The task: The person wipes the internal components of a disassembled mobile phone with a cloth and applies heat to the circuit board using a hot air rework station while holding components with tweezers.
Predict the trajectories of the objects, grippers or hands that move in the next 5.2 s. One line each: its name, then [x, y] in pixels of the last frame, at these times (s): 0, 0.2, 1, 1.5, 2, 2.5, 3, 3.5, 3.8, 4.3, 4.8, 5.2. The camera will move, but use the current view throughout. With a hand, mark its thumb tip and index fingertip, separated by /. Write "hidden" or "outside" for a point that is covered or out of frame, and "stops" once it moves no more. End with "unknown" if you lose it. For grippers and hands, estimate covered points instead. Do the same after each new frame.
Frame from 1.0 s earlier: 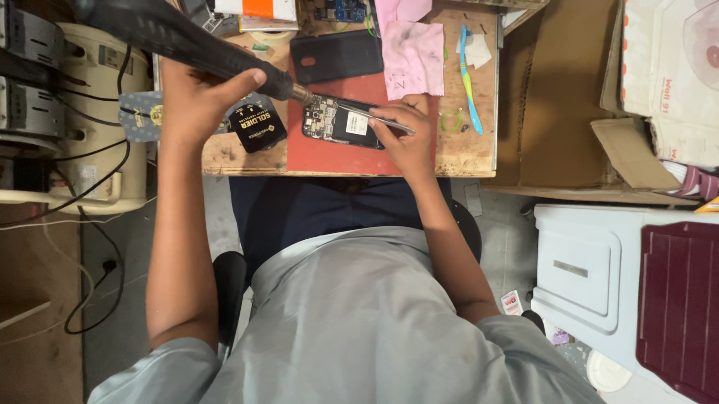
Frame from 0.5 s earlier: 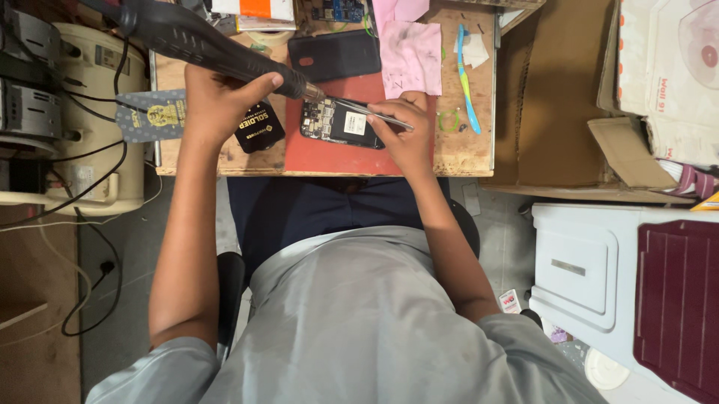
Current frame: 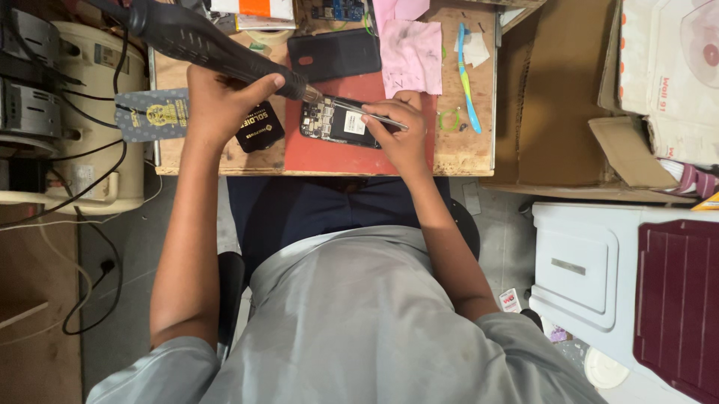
black hot air gun: [219, 54] [209, 53] [196, 48] [187, 44] [191, 48] [193, 45] [197, 46] [315, 68] [321, 65] [221, 45] [205, 41] [200, 48]
metal tweezers: [371, 114] [370, 115] [380, 117] [386, 119] [436, 118] [452, 117] [454, 117] [453, 117] [458, 119] [452, 120] [442, 115] [437, 116]
left hand: [277, 81]/[267, 71] [271, 79]/[263, 72] [263, 72]/[251, 63] [254, 69]/[243, 59] [258, 70]/[248, 60] [254, 65]/[244, 58] [264, 64]/[254, 51] [359, 87]/[345, 62] [363, 89]/[348, 66] [286, 70]/[276, 59] [259, 75]/[251, 69] [257, 80]/[249, 71]
right hand: [365, 119]/[367, 109] [365, 119]/[367, 109] [375, 121]/[377, 109] [380, 123]/[384, 112] [426, 116]/[432, 107] [448, 117]/[453, 110] [446, 116]/[452, 110] [446, 118]/[452, 112] [449, 119]/[456, 112] [444, 115]/[450, 109] [435, 114]/[441, 106] [430, 113]/[436, 104]

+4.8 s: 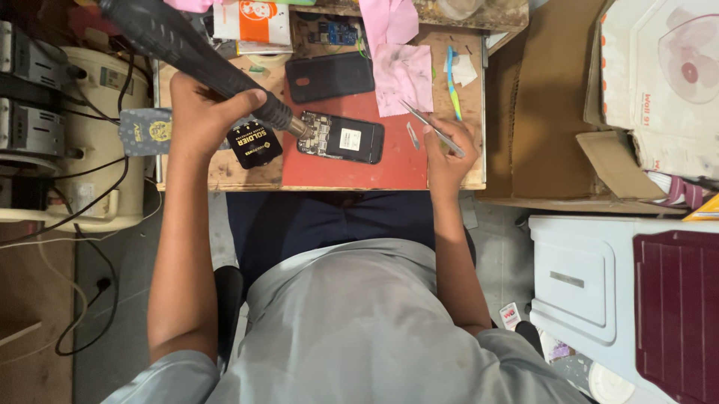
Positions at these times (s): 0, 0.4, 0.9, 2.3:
black hot air gun: [207, 65] [201, 72] [199, 80] [196, 77]

